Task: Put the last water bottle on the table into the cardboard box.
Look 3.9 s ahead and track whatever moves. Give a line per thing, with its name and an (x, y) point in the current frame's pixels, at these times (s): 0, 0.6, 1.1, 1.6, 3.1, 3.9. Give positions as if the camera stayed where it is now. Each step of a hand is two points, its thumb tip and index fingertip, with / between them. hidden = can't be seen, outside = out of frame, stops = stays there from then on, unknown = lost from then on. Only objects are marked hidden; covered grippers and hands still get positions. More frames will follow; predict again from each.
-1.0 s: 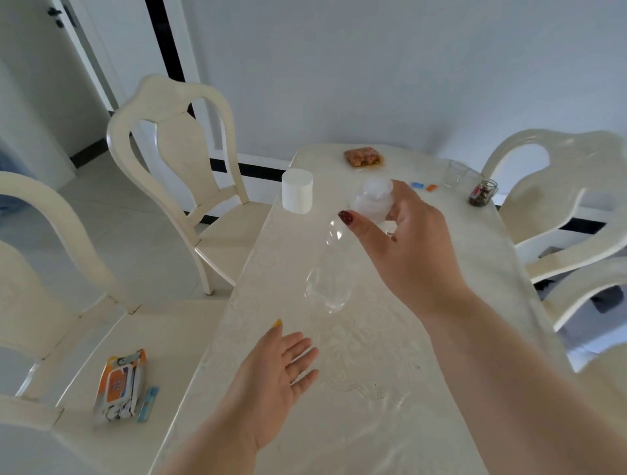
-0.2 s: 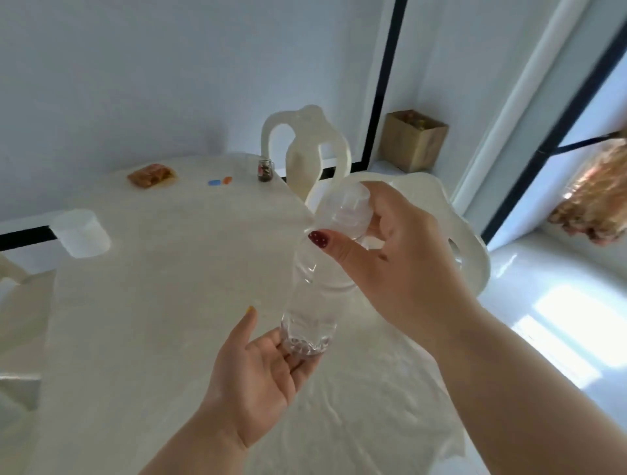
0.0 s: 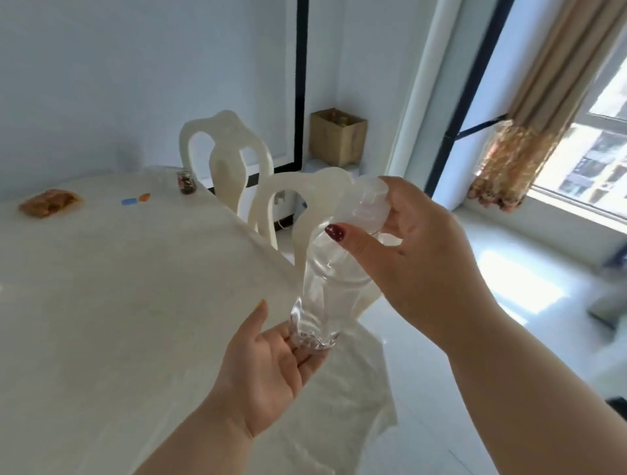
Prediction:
clear plastic water bottle with white cap: (337, 269) outside outside (548, 136) (365, 67) (341, 122)
left hand: (271, 302)/(317, 314) outside (604, 231)/(613, 252) (501, 162)/(514, 174) (342, 89)/(345, 102) (324, 102)/(325, 112)
right hand: (333, 223)/(348, 203) outside outside (571, 102)/(567, 93) (364, 58)/(363, 57) (340, 123)/(339, 120)

